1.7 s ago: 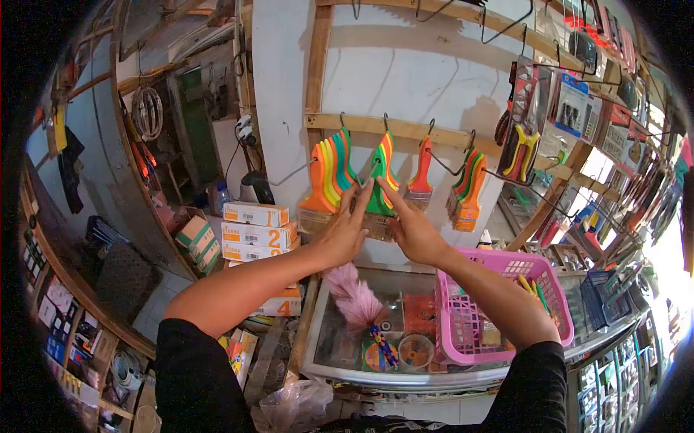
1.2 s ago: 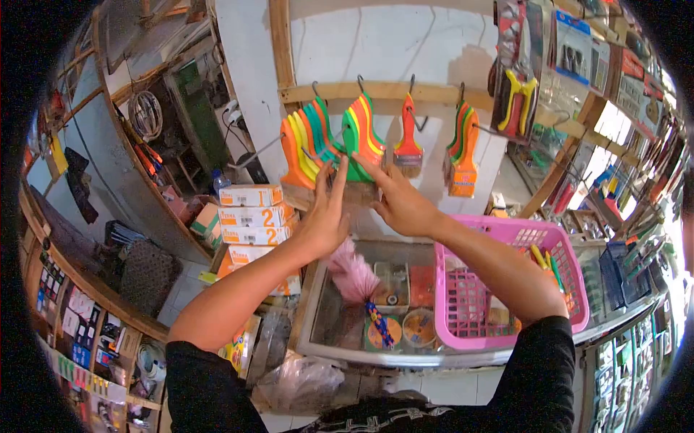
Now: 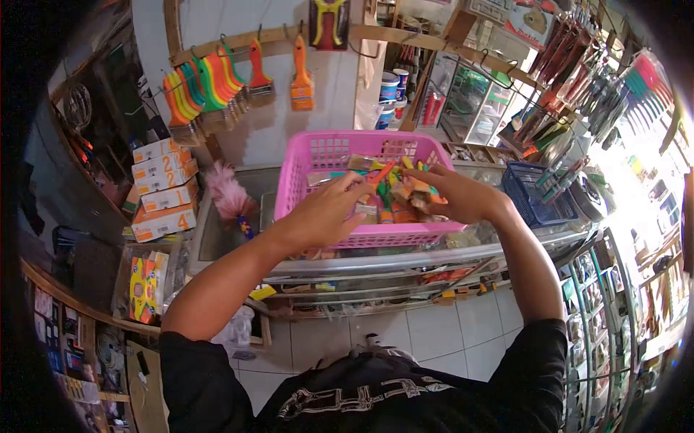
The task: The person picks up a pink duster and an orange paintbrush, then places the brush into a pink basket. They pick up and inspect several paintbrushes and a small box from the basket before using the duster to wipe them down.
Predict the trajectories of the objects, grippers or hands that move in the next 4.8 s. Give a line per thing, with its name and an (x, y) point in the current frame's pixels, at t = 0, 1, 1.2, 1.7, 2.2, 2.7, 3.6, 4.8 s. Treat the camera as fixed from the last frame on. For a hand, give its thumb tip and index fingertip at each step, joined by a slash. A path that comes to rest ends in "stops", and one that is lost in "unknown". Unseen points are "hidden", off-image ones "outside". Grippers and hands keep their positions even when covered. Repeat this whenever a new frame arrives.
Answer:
yellow-handled paintbrush in orange sleeve: hidden hidden hidden (408, 200) (408, 200) (407, 200) (400, 183) (403, 165)
left hand: (361, 218)/(370, 193) (388, 218)/(382, 211) (391, 217)/(385, 210) (401, 217)/(387, 211) (408, 212)/(400, 200) (410, 214)/(402, 196) (397, 194)/(398, 185) (398, 170)/(390, 171)
right hand: (430, 211)/(408, 171) (407, 218)/(387, 190) (406, 207)/(397, 188) (409, 183)/(416, 185) (411, 181)/(406, 178) (412, 181)/(405, 179) (415, 175)/(399, 161) (413, 179)/(404, 155)

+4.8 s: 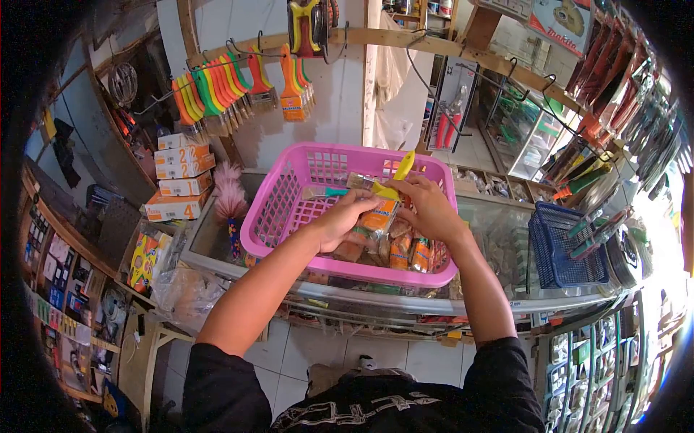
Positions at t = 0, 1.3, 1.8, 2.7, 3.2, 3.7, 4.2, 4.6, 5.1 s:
yellow-handled paintbrush in orange sleeve: (387, 194) (389, 187) (392, 186) (399, 180) (400, 180) (365, 192) (256, 253) (220, 263) (204, 265)
left hand: (378, 199)/(377, 198) (373, 192)/(384, 202) (360, 183)/(378, 196) (369, 212)/(373, 206) (356, 204)/(368, 199) (345, 196)/(352, 182) (234, 220)/(256, 209) (196, 231)/(208, 214) (192, 254)/(192, 227)
right hand: (399, 210)/(391, 181) (401, 196)/(396, 170) (404, 191)/(406, 169) (403, 190)/(413, 182) (402, 187)/(412, 178) (375, 206)/(379, 211) (268, 273)/(265, 271) (233, 275)/(232, 256) (217, 274)/(217, 256)

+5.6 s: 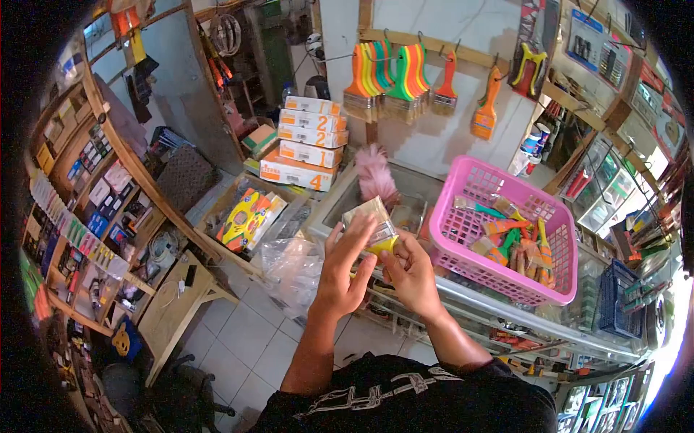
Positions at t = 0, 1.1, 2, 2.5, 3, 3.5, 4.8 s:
pink feather duster: (376, 179) (376, 179) (368, 203) (333, 253) (327, 254) (348, 224) (425, 203)
yellow-handled paintbrush in orange sleeve: (380, 239) (327, 234) (317, 235) (334, 226) (326, 222) (319, 262) (340, 238)
left hand: (374, 259)/(372, 221) (328, 234)/(332, 226) (317, 238)/(321, 230) (325, 250)/(329, 232) (317, 253)/(319, 232) (321, 251)/(326, 232) (330, 248)/(343, 234)
right hand: (383, 254)/(385, 230) (371, 226)/(377, 217) (381, 266)/(383, 256) (379, 294)/(388, 279) (372, 287)/(380, 275) (380, 281)/(387, 272) (423, 275)/(421, 274)

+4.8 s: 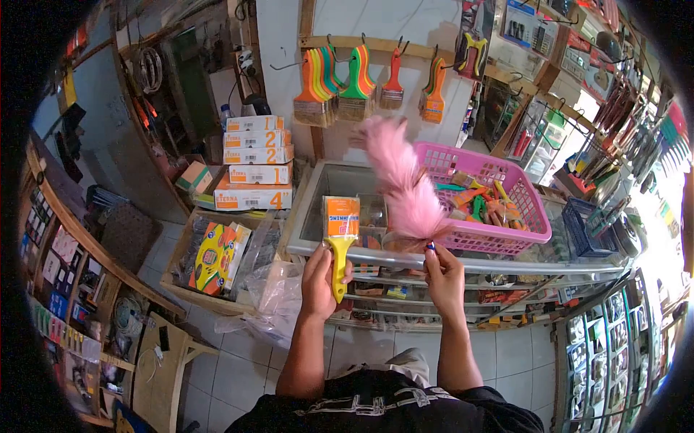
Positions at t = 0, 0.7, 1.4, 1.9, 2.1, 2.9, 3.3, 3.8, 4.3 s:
pink feather duster: (403, 189) (321, 259) (313, 255) (302, 255) (411, 149) (378, 186) (353, 195) (343, 231) (358, 209)
yellow-handled paintbrush in orange sleeve: (340, 241) (330, 221) (323, 219) (314, 221) (320, 238) (354, 247) (352, 250) (334, 203) (339, 249)
left hand: (334, 253)/(340, 237) (326, 252)/(316, 242) (321, 258)/(311, 247) (313, 261)/(303, 247) (316, 262)/(308, 242) (343, 240)/(324, 220) (358, 254)/(346, 228) (336, 254)/(331, 232) (319, 259)/(339, 241)
right hand: (428, 252)/(422, 253) (393, 277)/(394, 262) (386, 278)/(390, 263) (377, 273)/(379, 257) (408, 235)/(404, 236) (384, 274)/(388, 256) (384, 267)/(386, 260) (406, 269)/(409, 260) (410, 264)/(411, 257)

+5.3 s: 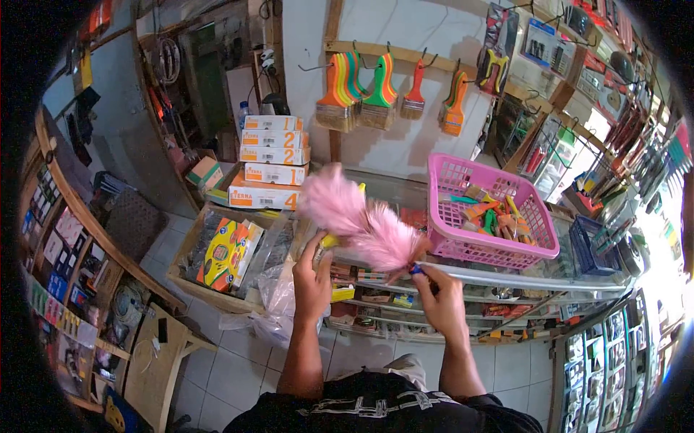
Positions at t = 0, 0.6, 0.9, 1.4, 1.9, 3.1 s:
pink feather duster: (364, 227) (334, 249) (324, 236) (346, 203) (359, 198) (363, 193)
yellow-handled paintbrush in orange sleeve: (331, 238) (346, 213) (342, 232) (333, 259) (330, 255) (386, 224)
left hand: (327, 253)/(327, 238) (329, 258)/(330, 240) (311, 267)/(330, 262) (317, 267)/(334, 266) (315, 273)/(337, 259) (382, 244)/(375, 226)
right hand: (418, 276)/(421, 268) (403, 279)/(404, 268) (387, 274)/(388, 262) (386, 263)/(386, 260) (381, 249)/(385, 242) (394, 257)/(403, 221)

